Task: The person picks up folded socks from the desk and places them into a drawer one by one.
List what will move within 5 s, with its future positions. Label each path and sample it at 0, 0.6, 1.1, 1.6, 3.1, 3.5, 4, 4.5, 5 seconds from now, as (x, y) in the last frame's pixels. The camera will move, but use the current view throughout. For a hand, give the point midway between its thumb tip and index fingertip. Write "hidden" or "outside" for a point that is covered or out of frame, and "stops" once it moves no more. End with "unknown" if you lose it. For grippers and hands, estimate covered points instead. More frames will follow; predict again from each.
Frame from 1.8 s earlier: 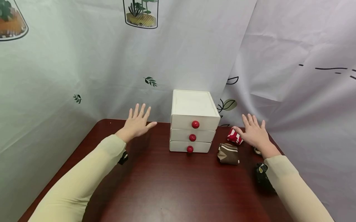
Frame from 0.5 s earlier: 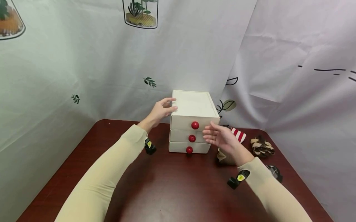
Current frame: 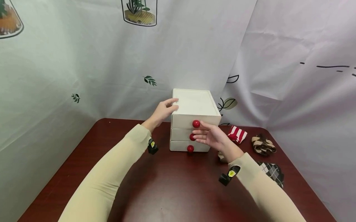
white drawer with red knob: (195, 122) (195, 122) (197, 128) (198, 135) (198, 144) stops
folded brown socks with white stripes: (222, 157) (222, 157) (222, 157) (222, 157) (222, 157) (222, 157) (222, 157) (222, 157) (228, 148)
right hand: (197, 125) (191, 124) (193, 130) (194, 139) (202, 153) (219, 154) (239, 146) (240, 142) (230, 146)

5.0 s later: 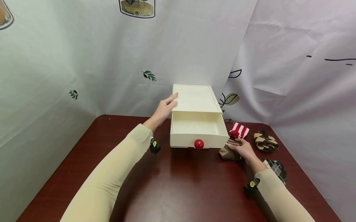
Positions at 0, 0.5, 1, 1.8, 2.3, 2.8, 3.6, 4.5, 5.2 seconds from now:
folded brown socks with white stripes: (230, 151) (229, 150) (232, 147) (243, 128) (235, 117) (210, 117) (186, 120) (183, 126) (185, 126)
right hand: (231, 143) (228, 144) (234, 140) (249, 120) (239, 108) (214, 107) (189, 112) (184, 124) (197, 117)

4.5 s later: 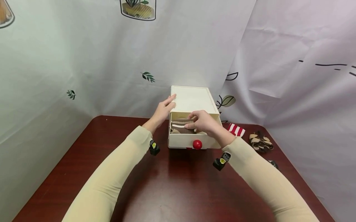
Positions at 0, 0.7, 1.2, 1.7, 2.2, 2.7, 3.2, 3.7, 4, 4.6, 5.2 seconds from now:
folded black argyle socks: (273, 165) (273, 165) (273, 165) (273, 165) (273, 165) (273, 165) (273, 165) (268, 171) (267, 170) (265, 167) (267, 146)
right hand: (183, 124) (196, 118) (220, 114) (243, 122) (261, 134) (270, 147) (273, 161) (269, 165) (266, 165) (263, 162) (265, 145)

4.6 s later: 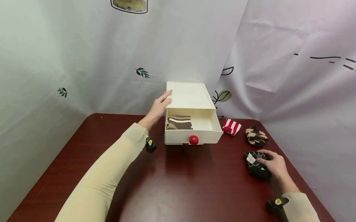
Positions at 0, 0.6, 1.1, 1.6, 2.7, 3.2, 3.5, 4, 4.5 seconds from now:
folded black argyle socks: (258, 165) (258, 148) (253, 138) (244, 121) (206, 116) (201, 119) (200, 120) stops
right hand: (258, 156) (260, 140) (255, 127) (246, 109) (206, 105) (199, 112) (198, 116) (198, 120) (197, 116)

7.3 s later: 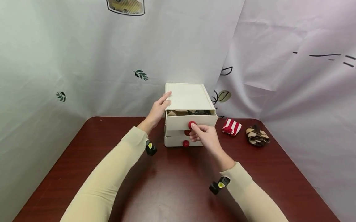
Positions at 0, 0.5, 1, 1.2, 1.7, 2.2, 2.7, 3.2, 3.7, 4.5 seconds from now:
white drawer with red knob: (186, 133) (186, 133) (186, 133) (186, 133) (187, 130) (188, 134) (189, 143) (190, 149) (191, 153) (191, 154)
right hand: (189, 128) (187, 123) (187, 125) (189, 129) (183, 134) (184, 139) (185, 150) (186, 157) (187, 161) (212, 153)

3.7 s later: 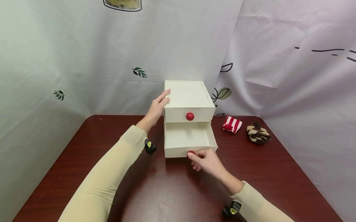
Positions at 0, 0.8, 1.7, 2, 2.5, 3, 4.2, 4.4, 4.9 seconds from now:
right hand: (187, 160) (211, 151) (235, 124) (238, 117) (240, 116) (237, 119) (231, 125) (232, 124) (234, 119)

